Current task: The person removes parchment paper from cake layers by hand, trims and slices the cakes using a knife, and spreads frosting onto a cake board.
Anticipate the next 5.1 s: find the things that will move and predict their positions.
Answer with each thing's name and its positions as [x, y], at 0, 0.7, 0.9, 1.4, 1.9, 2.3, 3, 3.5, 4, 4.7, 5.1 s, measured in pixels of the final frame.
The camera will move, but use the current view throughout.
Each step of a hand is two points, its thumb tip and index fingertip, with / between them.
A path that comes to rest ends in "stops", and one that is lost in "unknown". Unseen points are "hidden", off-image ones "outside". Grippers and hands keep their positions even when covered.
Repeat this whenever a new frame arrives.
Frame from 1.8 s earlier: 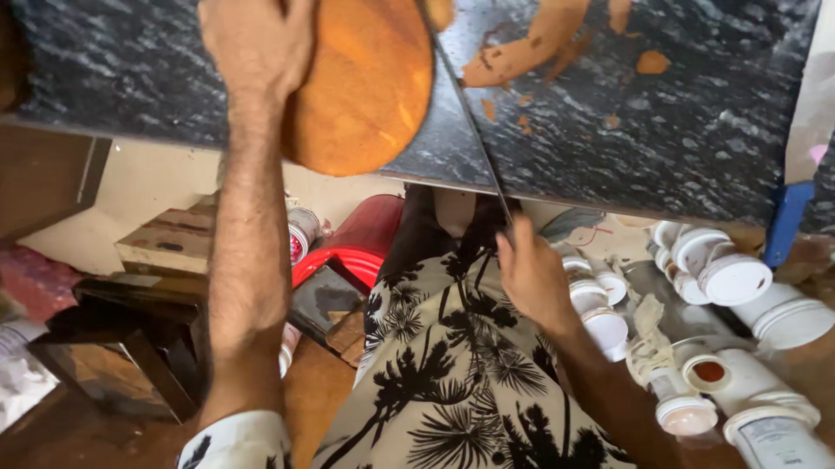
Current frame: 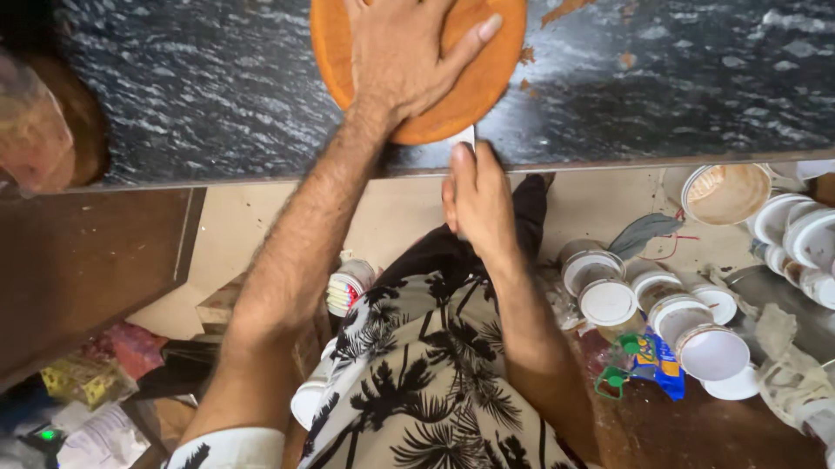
round orange-brown top cake layer: [417, 46] [425, 42] [428, 30] [448, 37] [399, 52] [399, 52] [399, 52] [380, 72] [212, 114] [207, 102] [214, 97]
long cake knife with wooden handle: [462, 135] [424, 149] [415, 153] [400, 142] [610, 166] [560, 47] stops
blue-handled icing spatula: [812, 35] [812, 35] [812, 35] [812, 35] [812, 35] [812, 35] outside outside [395, 103] [461, 44] [393, 149]
left hand: [484, 31]/outside [343, 21]/outside [341, 13]/outside [389, 31]/outside [458, 17]/outside [444, 27]/outside [343, 34]/[295, 4] [342, 61]/[315, 55] [210, 125]/[199, 115] [212, 121]/[209, 116] [215, 114]/[210, 110]
right hand: [458, 163]/[453, 189] [430, 168]/[426, 191] [425, 188]/[417, 205] [419, 172]/[418, 192] [615, 282]/[624, 260] [639, 125]/[687, 97] outside outside/[802, 177] [479, 168]/[472, 125] [501, 115]/[506, 73] [461, 184]/[448, 157]

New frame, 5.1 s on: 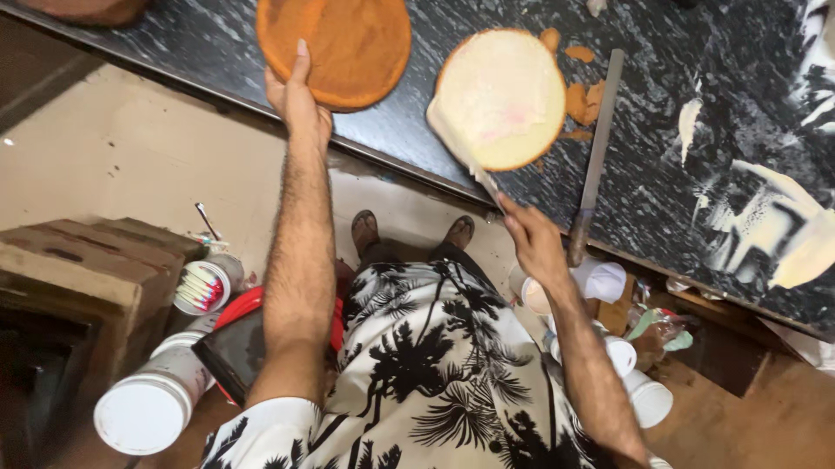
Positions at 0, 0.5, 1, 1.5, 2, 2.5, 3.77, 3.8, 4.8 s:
round orange-brown top cake layer: [334, 36] [335, 50] [336, 41] [304, 25] [468, 148] [536, 140] [512, 131] [512, 135] [587, 112]
blue-handled icing spatula: [475, 169] [548, 137] [540, 105] [684, 189] [717, 236] stops
left hand: [302, 45]/[284, 36] [297, 44]/[279, 36] [300, 37]/[281, 28] [275, 37]/[249, 5] [409, 180]/[410, 121] [467, 167]/[439, 131] [471, 153]/[431, 105] [471, 158]/[434, 110] [590, 92]/[582, 73]
right hand: [510, 218]/[506, 195] [554, 190]/[559, 166] [556, 166]/[555, 145] [645, 237]/[663, 220] [593, 148]/[558, 128] [572, 141]/[594, 117] [519, 123]/[540, 69] [546, 111]/[566, 59] [577, 231]/[598, 184]

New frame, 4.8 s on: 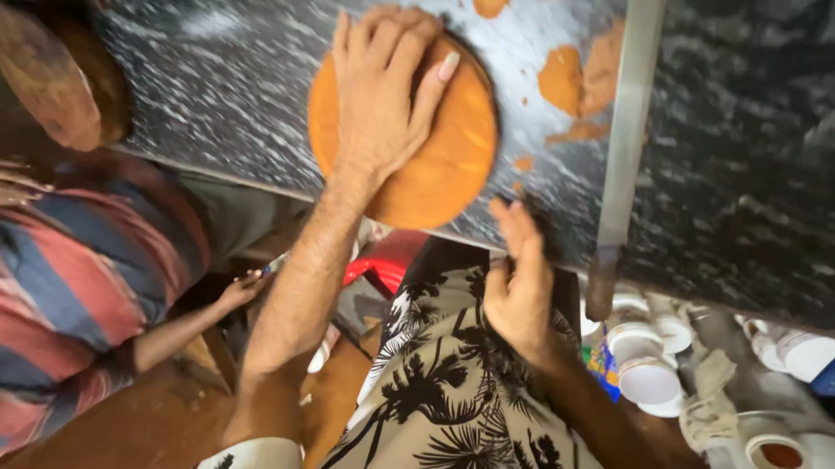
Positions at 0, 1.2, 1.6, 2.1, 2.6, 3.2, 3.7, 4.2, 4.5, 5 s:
round orange-brown top cake layer: [402, 128] [396, 116] [364, 149] [315, 192] [337, 225] [367, 270] [392, 252] [440, 229] [395, 257] [348, 208]
round bottom cake layer with pale cut face: hidden [464, 100] [427, 102] [266, 199] [327, 210] [392, 232] [387, 233] [385, 207] [410, 192] [378, 175]
left hand: [451, 63]/[435, 30] [457, 153]/[420, 82] [298, 149]/[255, 134] [152, 203]/[243, 145] [231, 211]/[305, 178] [341, 315]/[343, 220] [328, 292]/[297, 218] [298, 248]/[289, 197] [309, 217]/[321, 178] [330, 260]/[308, 226]
right hand: [499, 264]/[516, 201] [520, 219]/[534, 204] [437, 231]/[476, 181] [401, 248]/[438, 181] [377, 210]/[376, 144] [359, 341]/[386, 250] [408, 317]/[419, 248] [477, 310]/[503, 243] [413, 319]/[425, 276] [391, 192]/[393, 156]

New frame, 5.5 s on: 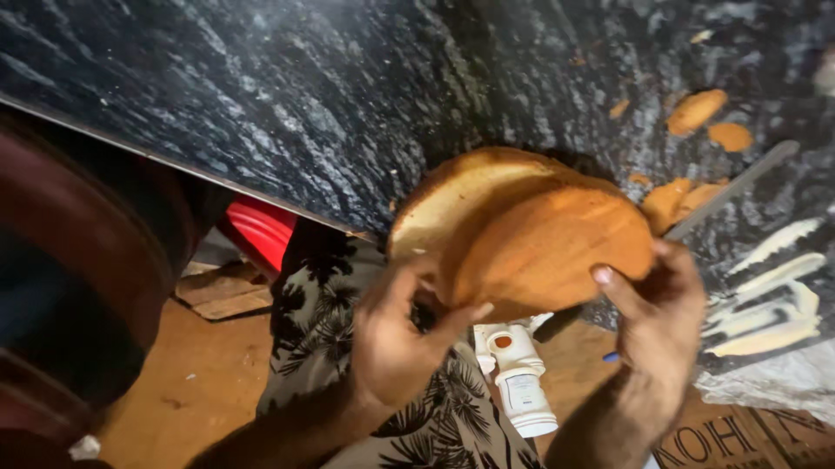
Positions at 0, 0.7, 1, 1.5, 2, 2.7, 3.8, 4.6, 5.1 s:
round orange-brown top cake layer: [551, 250] [509, 228] [479, 225] [470, 190] [519, 249] [492, 440] [439, 350] [529, 431] outside
blue-handled icing spatula: [731, 300] [731, 300] [731, 300] [731, 300] [731, 300] [731, 300] [731, 300] [731, 300] [658, 324]
left hand: [481, 300]/[445, 260] [430, 285]/[418, 246] [429, 258]/[412, 218] [425, 259]/[403, 222] [439, 297]/[399, 238] [554, 259]/[566, 205] [368, 226]/[318, 185] [545, 319]/[588, 282] [538, 453]/[565, 436]
right hand: [597, 278]/[625, 241] [600, 311]/[614, 280] [571, 308]/[583, 284] [574, 275]/[621, 255] [451, 301]/[521, 264] [646, 377]/[665, 352] [492, 237]/[566, 204] [562, 414]/[582, 398] [606, 358]/[641, 358]

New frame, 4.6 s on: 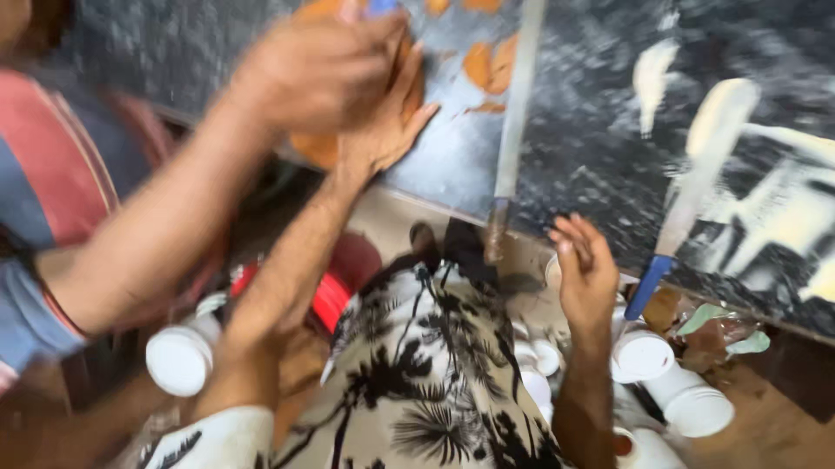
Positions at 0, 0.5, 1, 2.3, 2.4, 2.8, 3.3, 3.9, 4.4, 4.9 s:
round orange-brown top cake layer: [352, 85] outside stops
blue-handled icing spatula: [689, 198] [703, 184] [681, 203] [666, 215] [795, 215] [825, 145] [591, 154] [722, 134] [739, 133] outside
left hand: [432, 114]/[414, 52] [568, 299]/[568, 251] [494, 288]/[484, 257] [502, 300]/[487, 274] [517, 302]/[503, 273] [497, 312]/[481, 286] [464, 315]/[448, 291] [481, 279]/[469, 251] [475, 260]/[463, 232] [464, 240]/[456, 210]
right hand: [566, 244]/[575, 219] [678, 251]/[713, 226] [649, 308]/[667, 288] [706, 301]/[708, 278] [798, 300]/[816, 284] [811, 220]/outside [638, 234]/[642, 205] [690, 229]/[711, 197] [706, 225]/[739, 192] outside

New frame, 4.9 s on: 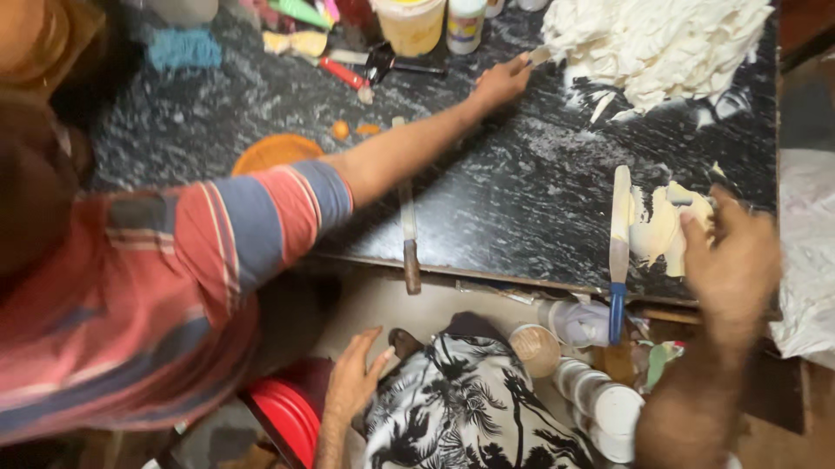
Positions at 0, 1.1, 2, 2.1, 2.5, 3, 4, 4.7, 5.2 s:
round orange-brown top cake layer: [277, 159] [277, 159] [277, 159] [277, 159] [277, 159] [277, 159] [162, 54] [91, 34] [58, 32]
left hand: [387, 351]/[377, 328] [549, 80]/[545, 74] [516, 70]/[529, 58] [549, 66]/[551, 55] [392, 360]/[390, 359] [385, 399]/[376, 394] [363, 177]/[302, 190] [267, 150]/[236, 165] [270, 157]/[232, 164]
right hand: [681, 220]/[714, 197] outside [647, 57]/[648, 36] [639, 92]/[642, 70] [649, 168]/[648, 139] [533, 263]/[534, 224] [364, 148]/[377, 121] [325, 85]/[339, 66] [307, 106]/[311, 72]

